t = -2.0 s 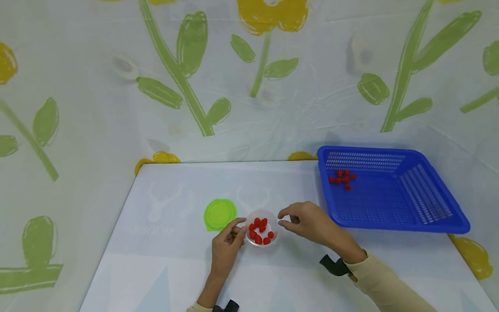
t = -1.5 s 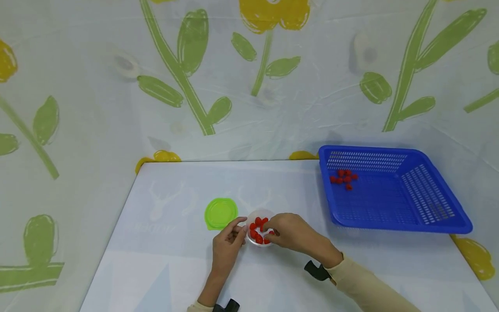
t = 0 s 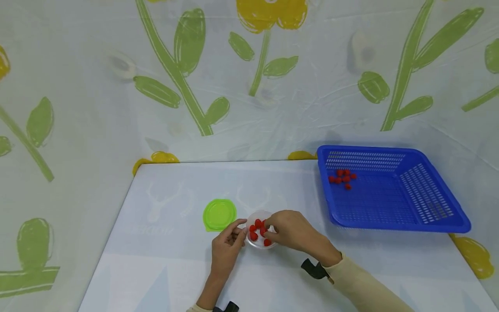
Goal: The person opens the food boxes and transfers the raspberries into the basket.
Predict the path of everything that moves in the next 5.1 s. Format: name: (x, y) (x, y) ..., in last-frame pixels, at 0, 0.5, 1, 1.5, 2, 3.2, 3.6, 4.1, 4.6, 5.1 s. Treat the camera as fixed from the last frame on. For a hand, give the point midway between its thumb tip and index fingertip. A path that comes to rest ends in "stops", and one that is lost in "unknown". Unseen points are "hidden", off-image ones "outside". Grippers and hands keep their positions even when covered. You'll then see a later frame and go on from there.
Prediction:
red raspberry: (264, 231) (275, 223) (297, 211) (315, 195) (335, 180) (351, 173) (355, 174) (356, 178) (356, 181) (357, 184)
right hand: (263, 235) (276, 226) (300, 215) (319, 200) (338, 183) (354, 173) (356, 177) (357, 181) (356, 182) (354, 176)

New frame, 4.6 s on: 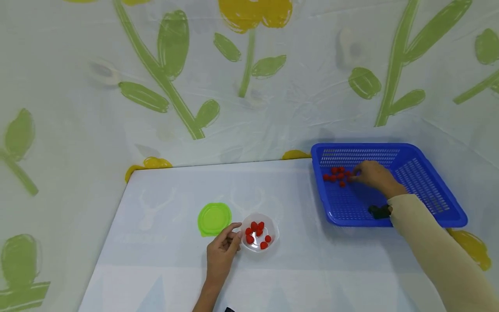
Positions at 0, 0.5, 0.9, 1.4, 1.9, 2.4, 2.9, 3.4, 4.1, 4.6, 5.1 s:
red raspberry: (259, 231) (259, 231) (259, 231) (259, 231) (259, 231) (259, 231) (258, 231) (257, 231) (272, 214) (307, 184) (329, 165)
right hand: (351, 180) (348, 174) (332, 178) (301, 197) (272, 221) (259, 235) (260, 233) (258, 236) (274, 219) (309, 190) (332, 169)

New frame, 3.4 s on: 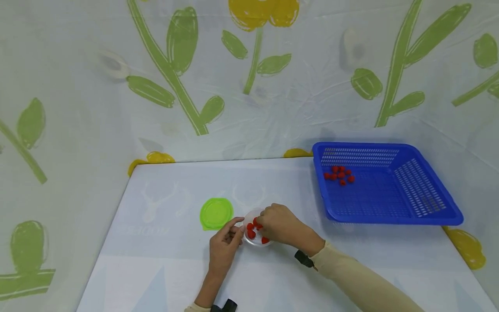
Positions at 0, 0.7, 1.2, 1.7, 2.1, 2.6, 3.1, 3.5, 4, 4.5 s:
red raspberry: (259, 225) (275, 209) (309, 180) (331, 163) (333, 157) (329, 161) (327, 167) stops
right hand: (260, 230) (276, 214) (311, 186) (333, 167) (334, 161) (328, 164) (326, 168) (325, 170) (330, 166) (318, 179)

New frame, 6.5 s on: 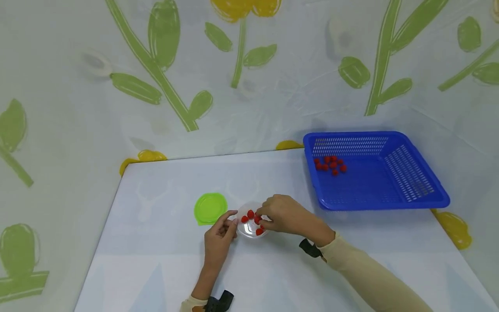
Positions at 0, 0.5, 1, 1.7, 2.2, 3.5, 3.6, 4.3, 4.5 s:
red raspberry: (257, 219) (286, 188) (319, 162) (323, 154) (323, 155) hidden hidden (320, 159) (320, 159)
right hand: (258, 223) (288, 193) (324, 166) (325, 154) (323, 157) (306, 173) (297, 181) (252, 215) (250, 216)

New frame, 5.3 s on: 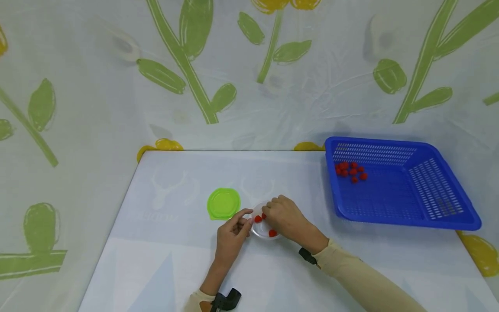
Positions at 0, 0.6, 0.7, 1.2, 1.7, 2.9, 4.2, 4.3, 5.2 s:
red raspberry: (264, 216) (271, 212) (275, 209) (311, 189) (347, 167) (341, 172) (342, 178) stops
right hand: (268, 216) (272, 215) (276, 213) (315, 194) (349, 172) (341, 180) (280, 211) (274, 215) (263, 221)

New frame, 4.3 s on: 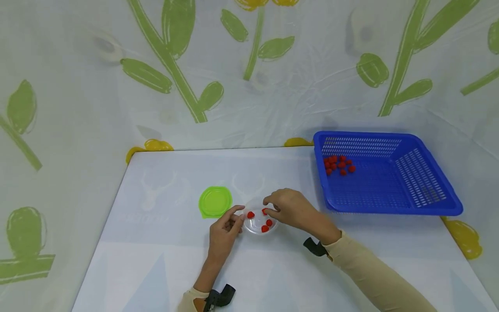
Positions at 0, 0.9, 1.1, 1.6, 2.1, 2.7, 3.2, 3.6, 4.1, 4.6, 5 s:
red raspberry: (250, 215) (250, 216) (252, 214) (290, 180) (329, 160) (336, 165) (336, 170) stops
right hand: (264, 210) (254, 217) (254, 216) (291, 186) (330, 165) (337, 167) (337, 174) (337, 166) (310, 180) (273, 208) (267, 215)

